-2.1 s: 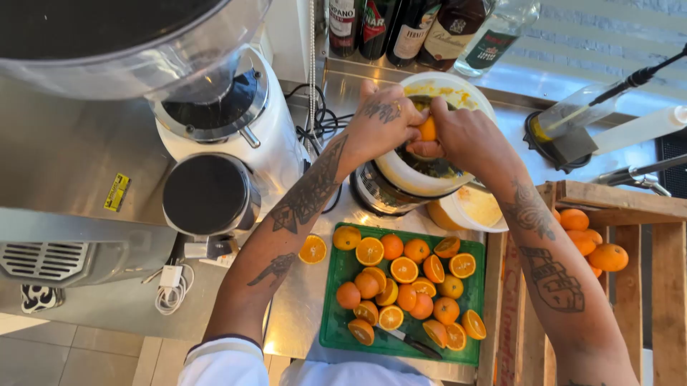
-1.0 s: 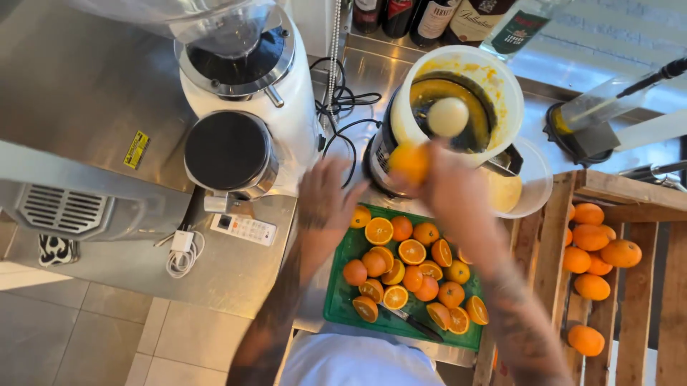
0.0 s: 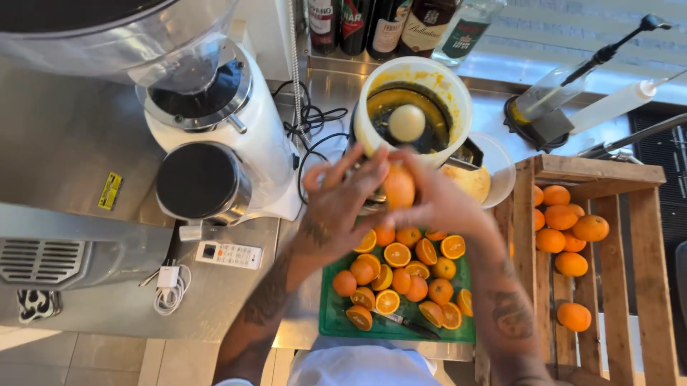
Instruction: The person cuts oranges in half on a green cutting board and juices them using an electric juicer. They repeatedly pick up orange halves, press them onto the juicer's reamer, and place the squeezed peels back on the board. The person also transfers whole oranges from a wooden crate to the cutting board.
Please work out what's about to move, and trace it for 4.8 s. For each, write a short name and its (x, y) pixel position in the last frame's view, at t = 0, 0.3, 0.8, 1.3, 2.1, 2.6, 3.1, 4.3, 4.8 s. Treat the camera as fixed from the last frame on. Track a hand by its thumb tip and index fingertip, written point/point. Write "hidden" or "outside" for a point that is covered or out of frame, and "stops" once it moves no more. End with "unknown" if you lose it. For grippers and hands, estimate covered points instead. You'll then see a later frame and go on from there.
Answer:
orange half: (398, 187) (414, 108) (396, 113) (401, 113) (401, 133) (335, 234) stops
orange half: (365, 240) (365, 240) (365, 240) (365, 240) (365, 240) (370, 240) (376, 240) (404, 115) (405, 117)
left hand: (397, 215)/(386, 163) (401, 115)/(408, 97) (396, 121)/(388, 115) (398, 116)/(389, 116) (338, 174)/(324, 163) (341, 306)/(340, 273) (336, 242)/(349, 223) (399, 110)/(404, 104) (406, 117)/(399, 114)
right hand: (381, 232)/(381, 155) (394, 134)/(424, 99) (376, 136)/(410, 106) (389, 135)/(412, 108) (396, 153)/(426, 120) (328, 253)/(349, 220) (372, 262)/(385, 233) (390, 142)/(420, 106) (390, 140)/(419, 106)

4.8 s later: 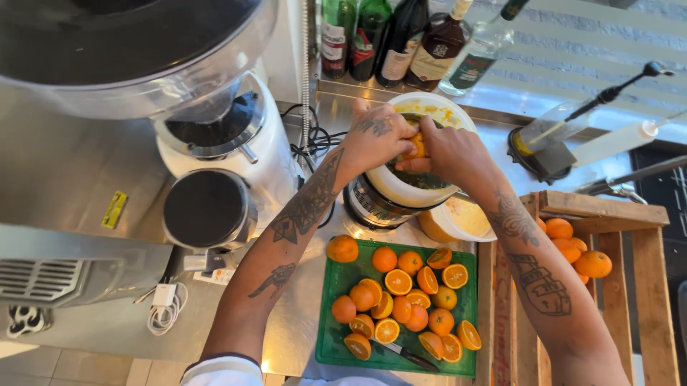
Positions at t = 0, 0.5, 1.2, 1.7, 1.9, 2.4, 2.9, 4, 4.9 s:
orange half: (415, 146) (411, 144) (363, 261) (364, 268) (370, 268) (387, 276) (382, 270) (382, 270) hidden
orange half: (384, 258) (384, 258) (383, 261) (381, 262) (406, 258) (436, 151) (420, 147) (425, 181) (373, 264)
left hand: (417, 146)/(409, 142) (413, 142)/(406, 143) (352, 334)/(341, 303) (343, 310)/(357, 297) (359, 283)/(373, 269) (404, 261)/(395, 272) (417, 153)/(408, 150) (381, 193)/(385, 167) (358, 324)/(348, 293)
right hand: (400, 168)/(429, 136) (399, 159)/(426, 133) (353, 272)/(380, 260) (382, 274)/(387, 253) (393, 269)/(416, 261) (413, 178)/(456, 143) (408, 164)/(430, 134) (408, 197)/(447, 175) (375, 263)/(393, 249)

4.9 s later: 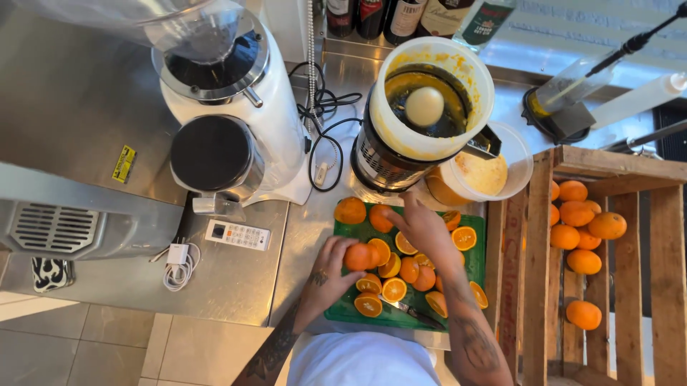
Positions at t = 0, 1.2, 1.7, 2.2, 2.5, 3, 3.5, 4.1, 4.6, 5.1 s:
orange half: (357, 257) (427, 87) (426, 90) (461, 122) (378, 216) stops
orange half: (371, 256) (371, 256) (371, 256) (371, 256) (367, 257) (393, 221) (430, 80) (435, 88) (426, 92) (422, 98)
left hand: (365, 272)/(356, 242) (430, 87)/(421, 82) (425, 80)/(405, 86) (380, 146)/(377, 145) (356, 271)/(368, 246) (402, 232)/(395, 195) (431, 63)/(421, 51) (432, 89)/(441, 68) (426, 89)/(418, 94) (417, 86)/(409, 99)
right hand: (383, 213)/(401, 201) (428, 97)/(443, 72) (426, 95)/(444, 83) (442, 121)/(480, 124) (383, 211)/(392, 197) (376, 238)/(399, 203) (412, 96)/(446, 75) (420, 104)/(448, 77) (419, 103)/(441, 79) (415, 104)/(437, 86)

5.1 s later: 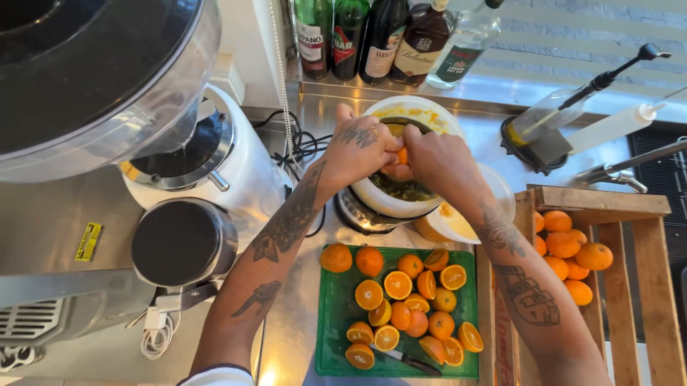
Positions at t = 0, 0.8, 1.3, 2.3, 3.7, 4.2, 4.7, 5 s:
orange half: (403, 155) (380, 279) (348, 297) (348, 291) stops
orange half: (368, 294) (332, 318) (306, 335) (413, 157) (399, 149) (426, 275) (406, 328) (387, 316)
left hand: (395, 150)/(388, 163) (383, 305)/(361, 287) (314, 355)/(298, 326) (411, 164)/(415, 148) (395, 139)/(384, 148) unknown
right hand: (395, 166)/(416, 147) (369, 301)/(390, 281) (347, 320)/(359, 294) (399, 176)/(418, 141) (402, 158)/(416, 145) (407, 288)/(437, 270) (388, 340)/(413, 319) (370, 328)/(395, 313)

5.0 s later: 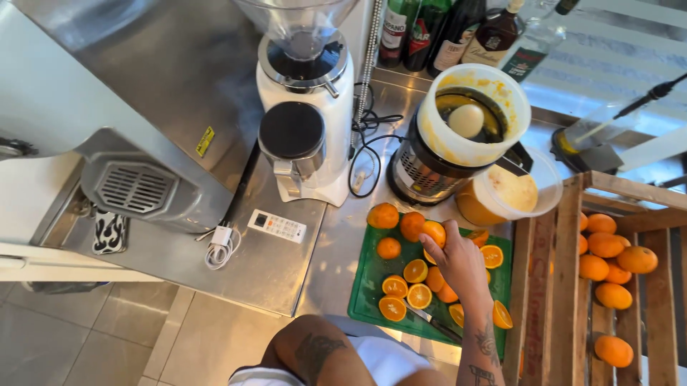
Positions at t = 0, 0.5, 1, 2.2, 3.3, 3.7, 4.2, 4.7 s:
orange half: (433, 234) (414, 235) (398, 237) (398, 237) (398, 237) hidden hidden hidden
orange half: (430, 255) (430, 255) (431, 249) (470, 104) (413, 200) (391, 247) stops
orange half: (395, 286) (395, 286) (395, 286) (395, 286) (395, 286) (393, 285) (429, 242) (466, 105)
right hand: (419, 238)/(439, 236) (403, 256)/(398, 262) (429, 252)/(439, 243) (456, 120)/(481, 97) (402, 212)/(432, 189) (386, 258)/(410, 242) (442, 240)/(443, 232) (459, 118)/(482, 90)

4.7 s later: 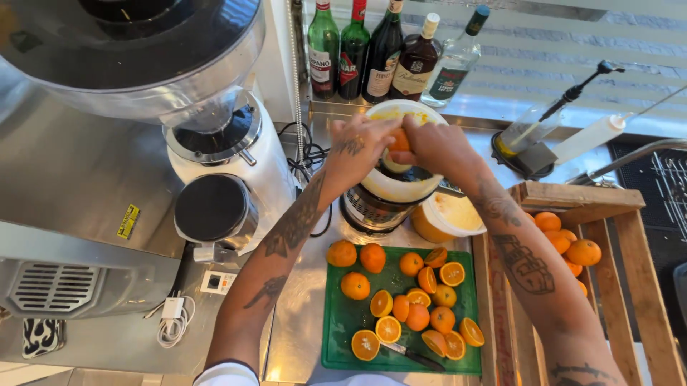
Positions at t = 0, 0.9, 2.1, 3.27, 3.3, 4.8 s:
orange half: (399, 140) (398, 141) (352, 290) (353, 273) (353, 273) hidden
orange half: (365, 344) (365, 344) (369, 345) (397, 146) (397, 144) (352, 285)
left hand: (388, 135)/(403, 119) (392, 137)/(384, 148) (361, 356)/(365, 326) (390, 140)/(387, 137) (390, 143)/(389, 138) (341, 300)/(339, 271)
right hand: (392, 160)/(410, 128) (395, 148)/(410, 135) (347, 302)/(370, 278) (388, 151)/(407, 134) (389, 151)/(408, 134) (347, 296)/(369, 277)

